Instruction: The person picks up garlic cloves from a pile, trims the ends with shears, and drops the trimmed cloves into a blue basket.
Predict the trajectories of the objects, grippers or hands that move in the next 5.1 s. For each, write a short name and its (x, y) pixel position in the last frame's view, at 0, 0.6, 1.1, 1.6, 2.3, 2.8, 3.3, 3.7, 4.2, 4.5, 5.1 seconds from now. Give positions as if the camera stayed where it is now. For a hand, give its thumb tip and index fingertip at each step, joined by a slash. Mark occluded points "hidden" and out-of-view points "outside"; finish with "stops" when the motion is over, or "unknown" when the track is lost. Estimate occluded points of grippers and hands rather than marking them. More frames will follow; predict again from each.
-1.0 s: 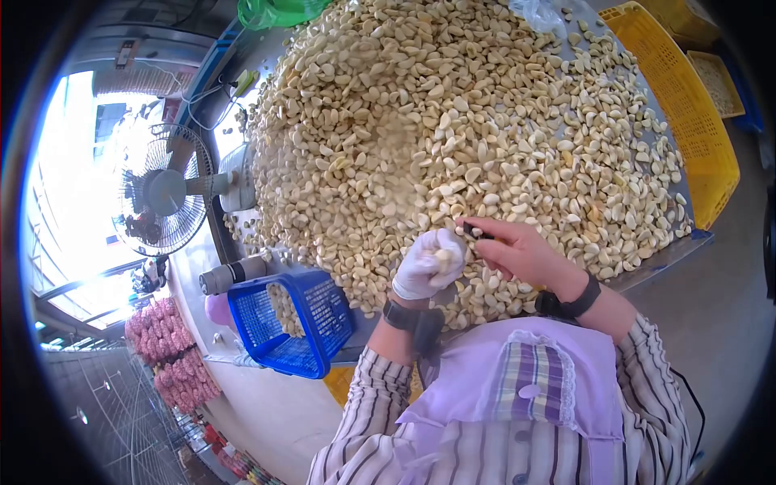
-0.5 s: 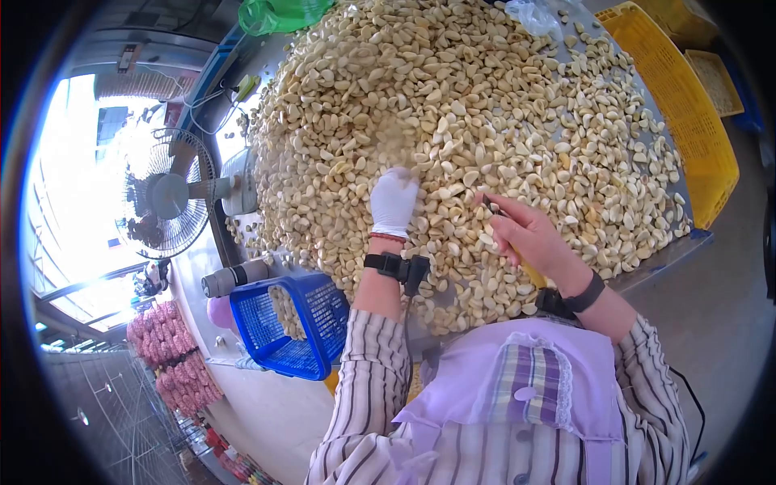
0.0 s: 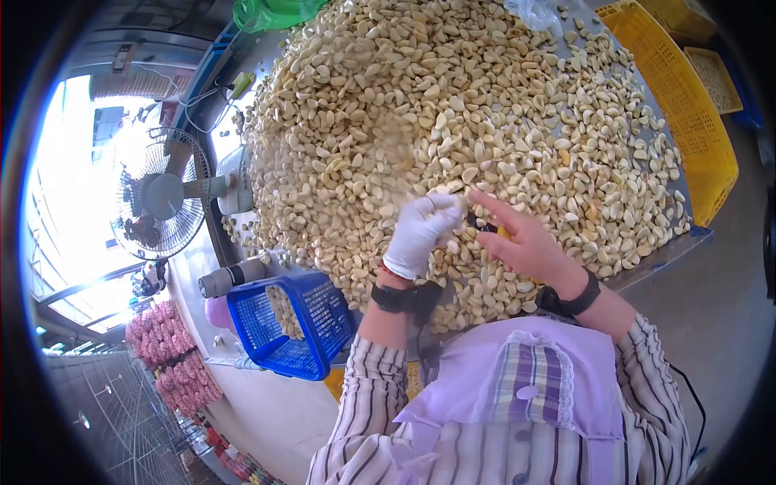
yellow-handled cutter: (495, 229) (494, 241) (528, 241) (532, 234) (529, 242) (534, 233) (523, 242) (531, 238) (536, 245) (517, 249) (500, 285)
handful of garlic cloves: (446, 233) (465, 247) (425, 222) hidden hidden hidden (454, 215) hidden hidden hidden (432, 258)
garlic clove: (462, 201) (473, 223) hidden hidden hidden hidden hidden hidden hidden hidden hidden
garlic clove: hidden hidden hidden hidden hidden hidden hidden hidden hidden (443, 177) (462, 242)
left hand: (456, 208)/(460, 211) (463, 230)/(464, 235) (417, 199)/(436, 194) (452, 153)/(451, 151) (443, 119)/(443, 118) (450, 134)/(455, 131) (464, 207)/(476, 204) (405, 103)/(397, 100) (405, 136)/(400, 134) (445, 183)/(446, 180) (457, 253)/(452, 243)
right hand: (485, 232)/(473, 195) (484, 255)/(467, 205) (510, 208)/(490, 189) (514, 204)/(505, 177) (511, 201)/(492, 186) (518, 199)/(507, 175) (503, 213)/(486, 190) (515, 199)/(500, 180) (522, 191)/(510, 172) (500, 209)/(490, 179) (472, 254)/(458, 218)

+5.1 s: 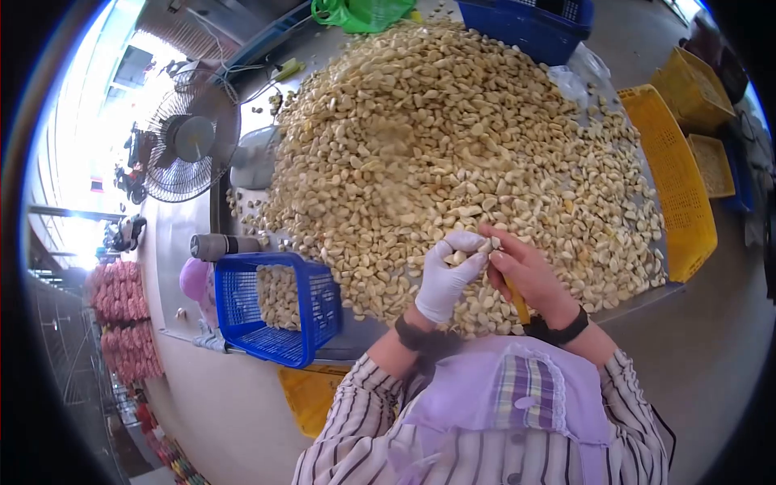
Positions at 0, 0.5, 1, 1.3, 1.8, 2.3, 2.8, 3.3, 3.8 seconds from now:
yellow-handled cutter: (513, 287) (517, 289) (501, 279) (484, 273) (517, 274) (523, 276) (517, 272) (483, 258) (516, 271)
handful of garlic cloves: (458, 256) (455, 263) (378, 281) (436, 286) (249, 284) hidden hidden hidden hidden
garlic clove: (487, 246) (486, 256) (405, 260) (464, 274) hidden hidden hidden hidden hidden
left hand: (482, 255)/(479, 246) (474, 268)/(469, 256) (406, 279)/(395, 267) (463, 288)/(455, 274) (264, 278)/(243, 277) (411, 215)/(407, 211) (398, 212)/(389, 202) (456, 264)/(457, 256) (414, 187)/(400, 184)
right hand: (497, 255)/(486, 228) (496, 260)/(484, 232) (480, 273)/(471, 237) (473, 286)/(459, 248) (504, 242)/(486, 225) (510, 236)/(495, 227) (501, 237)/(489, 230) (476, 266)/(464, 238) (501, 237)/(488, 226)

